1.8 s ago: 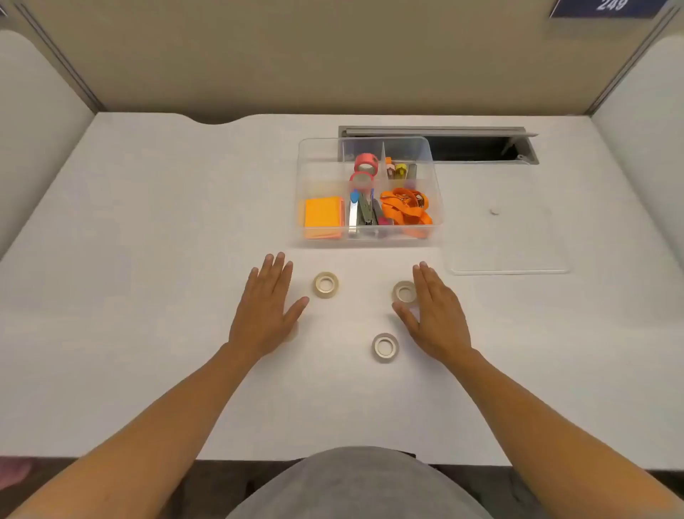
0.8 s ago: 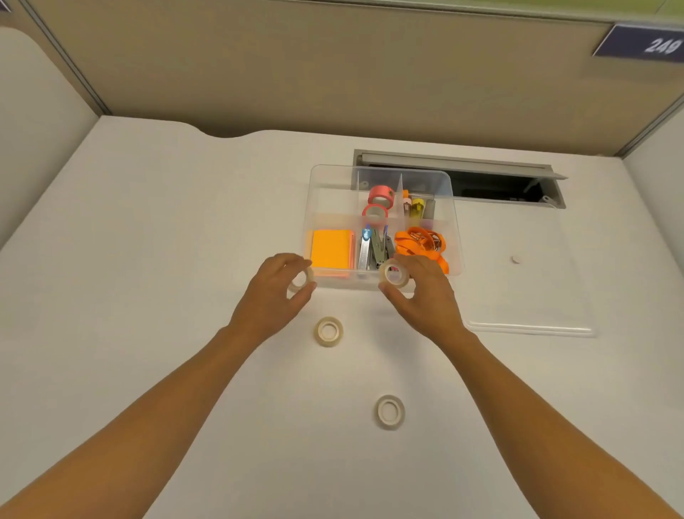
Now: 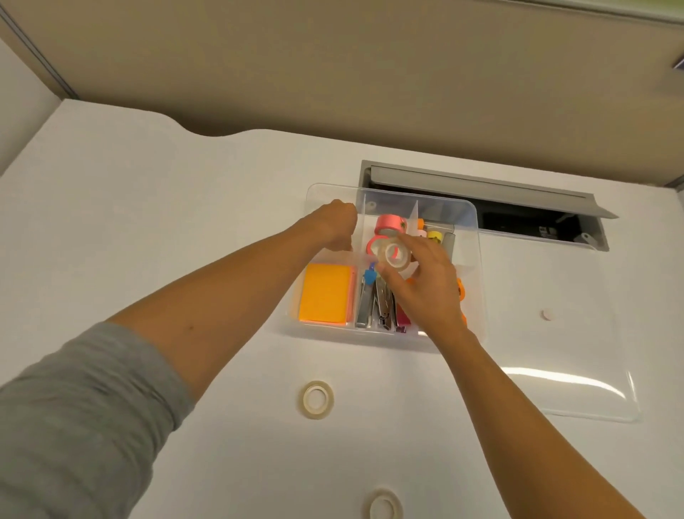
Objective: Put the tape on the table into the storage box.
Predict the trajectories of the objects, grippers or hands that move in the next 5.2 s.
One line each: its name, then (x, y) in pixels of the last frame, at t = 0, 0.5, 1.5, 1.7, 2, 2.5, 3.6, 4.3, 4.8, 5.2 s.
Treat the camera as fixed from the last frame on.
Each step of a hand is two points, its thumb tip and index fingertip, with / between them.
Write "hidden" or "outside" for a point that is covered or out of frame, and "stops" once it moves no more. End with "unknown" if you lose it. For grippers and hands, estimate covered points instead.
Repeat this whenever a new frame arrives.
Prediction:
small clear tape roll: (395, 254) (360, 227) (333, 244) stops
small yellowish tape roll: (315, 399) (315, 399) (315, 399) (315, 399) (315, 399) (315, 399) (318, 412) (324, 256) (346, 214) hidden
small clear tape roll: (383, 507) (383, 507) (383, 507) (383, 507) (383, 507) (383, 507) (371, 480) (384, 287) (384, 252) (378, 241)
left hand: (351, 247)/(347, 231) (316, 206)/(309, 185) (308, 232)/(302, 196) (309, 231)/(302, 196) (307, 232)/(301, 197) (297, 238)/(279, 211) (318, 431)/(327, 392) (331, 271)/(328, 234) (352, 220)/(338, 208) (350, 208)/(340, 208)
right hand: (381, 259)/(397, 234) (360, 245)/(354, 209) (336, 246)/(316, 242) (336, 248)/(316, 243) (347, 245)/(309, 237) (360, 294)/(352, 264) (359, 507)/(361, 458) (364, 298)/(375, 263) (371, 261)/(384, 232) (363, 251)/(373, 222)

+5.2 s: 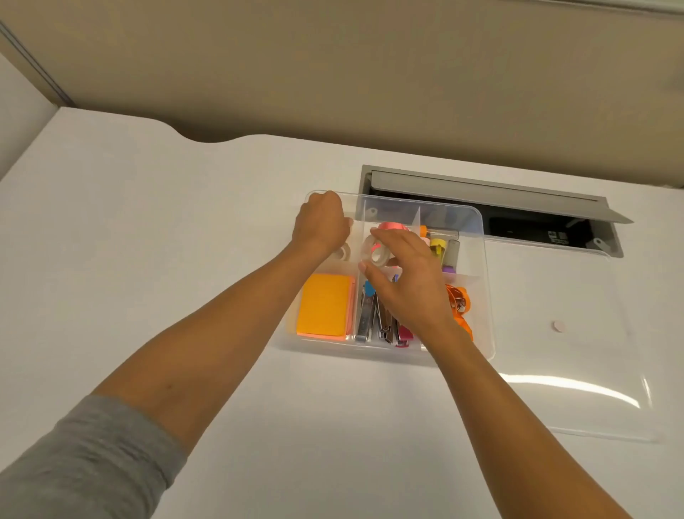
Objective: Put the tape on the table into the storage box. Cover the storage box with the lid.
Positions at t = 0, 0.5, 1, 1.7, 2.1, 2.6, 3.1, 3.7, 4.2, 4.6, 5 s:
small clear tape roll: (378, 251) (333, 212) (333, 223) (329, 224) (329, 224) (337, 224) stops
clear plastic lid: (560, 332) (560, 332) (560, 332) (560, 332) (560, 332) (560, 332) (560, 332) (565, 343) (613, 354) (503, 264) (410, 334)
left hand: (350, 216)/(339, 216) (303, 220)/(301, 205) (307, 223)/(301, 207) (307, 223)/(301, 207) (305, 222)/(300, 208) (301, 214)/(297, 200) (283, 295)/(270, 272) (286, 313)/(286, 291) (290, 306)/(280, 290) (299, 292)/(303, 291) (286, 322)/(282, 302)
right hand: (363, 262)/(373, 232) (320, 221)/(329, 197) (322, 232)/(334, 216) (321, 231)/(329, 213) (318, 228)/(329, 213) (412, 235)/(419, 220) (560, 447)/(556, 454) (546, 443)/(541, 442) (615, 452)/(645, 458) (640, 439)/(637, 426) (585, 416)/(579, 409)

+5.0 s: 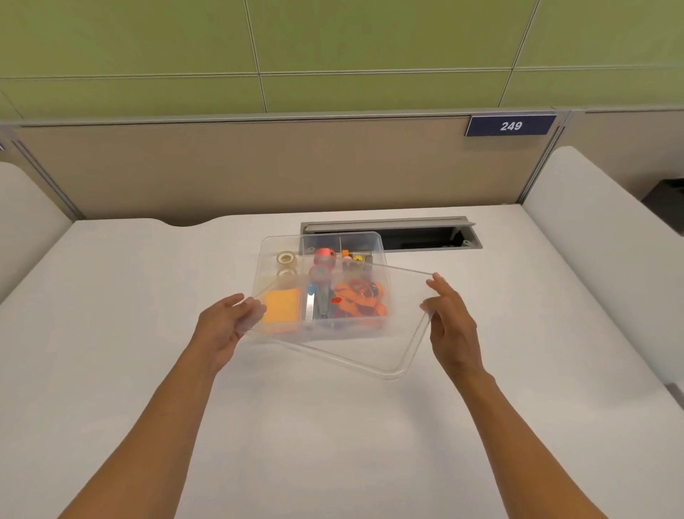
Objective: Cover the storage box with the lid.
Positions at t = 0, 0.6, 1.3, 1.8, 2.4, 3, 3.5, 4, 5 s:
clear plastic lid: (340, 310) (327, 288) (322, 281) (323, 284) (323, 287) (324, 289) (323, 293) (322, 287) (321, 281)
left hand: (249, 301)/(247, 296) (253, 307)/(247, 299) (256, 298)/(254, 292) (262, 297)/(253, 281) (286, 261)/(257, 253) (261, 246)/(258, 260) (267, 230)/(267, 246) (258, 241)/(258, 267) (246, 282)/(251, 300)
right hand: (430, 310)/(423, 305) (398, 287)/(404, 270) (388, 274)/(386, 263) (390, 269)/(388, 258) (364, 253)/(371, 238) (358, 255)/(371, 239) (357, 255)/(370, 238) (372, 245)/(381, 238) (386, 271)/(393, 279)

